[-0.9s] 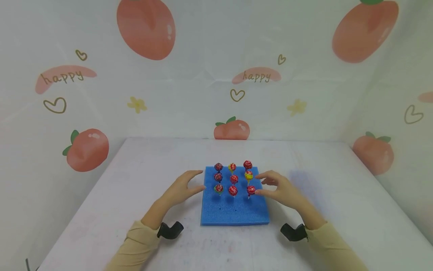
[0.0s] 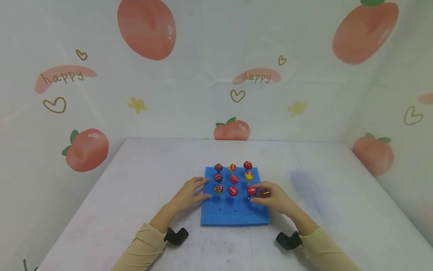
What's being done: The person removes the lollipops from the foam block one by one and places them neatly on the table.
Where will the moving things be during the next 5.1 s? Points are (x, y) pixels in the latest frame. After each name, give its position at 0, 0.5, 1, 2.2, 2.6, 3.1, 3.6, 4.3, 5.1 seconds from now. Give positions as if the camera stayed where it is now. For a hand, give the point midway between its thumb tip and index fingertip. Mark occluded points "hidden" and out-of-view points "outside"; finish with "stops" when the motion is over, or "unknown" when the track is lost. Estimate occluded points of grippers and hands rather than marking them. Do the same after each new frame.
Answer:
red lollipop: (252, 191) (252, 191) (252, 191) (254, 186) (259, 183) (265, 178) (270, 174) (273, 172) (267, 175)
right hand: (249, 197) (248, 198) (247, 197) (250, 193) (254, 190) (260, 186) (267, 183) (270, 180) (266, 184)

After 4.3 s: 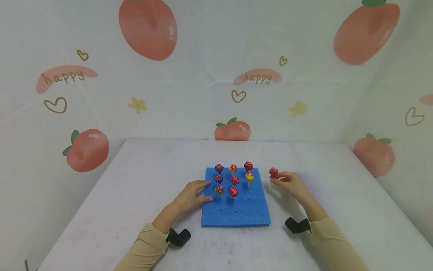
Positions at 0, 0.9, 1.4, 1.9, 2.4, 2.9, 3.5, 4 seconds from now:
red lollipop: (273, 172) (267, 175) (264, 176) stops
right hand: (271, 180) (267, 185) (266, 186) (266, 187) (266, 188) (266, 184) (260, 180) (253, 182)

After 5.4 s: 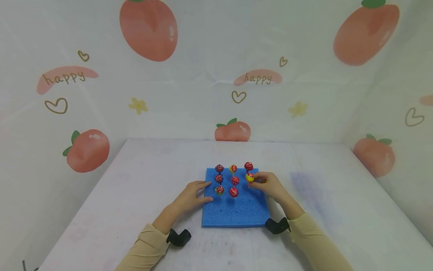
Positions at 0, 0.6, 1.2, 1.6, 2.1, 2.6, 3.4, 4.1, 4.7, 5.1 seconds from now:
yellow lollipop: (250, 178) (251, 175) (254, 172) (257, 171) (263, 170) (271, 169) (277, 171) (275, 173) (273, 175) (272, 176)
right hand: (248, 184) (249, 181) (251, 178) (255, 178) (261, 177) (268, 175) (276, 180) (276, 183) stops

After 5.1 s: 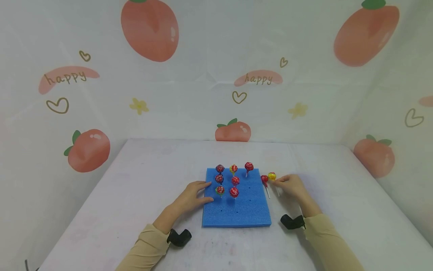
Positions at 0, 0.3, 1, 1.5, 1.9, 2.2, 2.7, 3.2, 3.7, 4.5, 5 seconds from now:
right hand: (274, 186) (274, 187) (274, 188) (273, 188) (273, 187) (274, 182) (263, 179) (257, 175) (251, 172) (246, 172) (247, 170)

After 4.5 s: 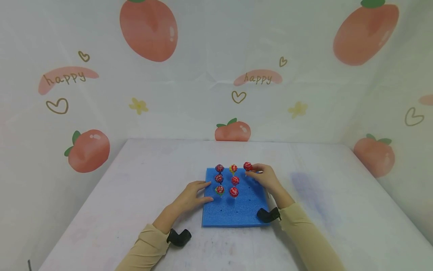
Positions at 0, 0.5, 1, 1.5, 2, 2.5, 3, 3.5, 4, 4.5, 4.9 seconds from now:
dark red lollipop: (248, 166) (248, 165) (250, 162) (257, 161) (264, 161) (272, 163) (280, 167) (284, 171) (283, 173) (280, 175) (279, 176)
right hand: (246, 172) (247, 170) (250, 168) (256, 167) (264, 167) (272, 169) (280, 173) (283, 178) (284, 181) (281, 183) (280, 185)

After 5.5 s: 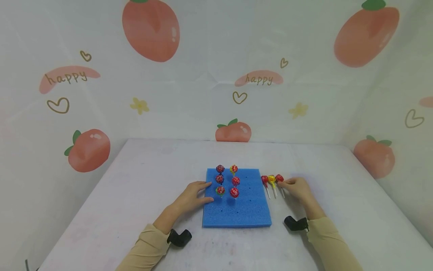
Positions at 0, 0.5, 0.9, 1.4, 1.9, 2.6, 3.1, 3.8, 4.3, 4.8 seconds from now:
right hand: (280, 188) (281, 188) (281, 188) (283, 188) (281, 183) (257, 184) (240, 194) (233, 198) stops

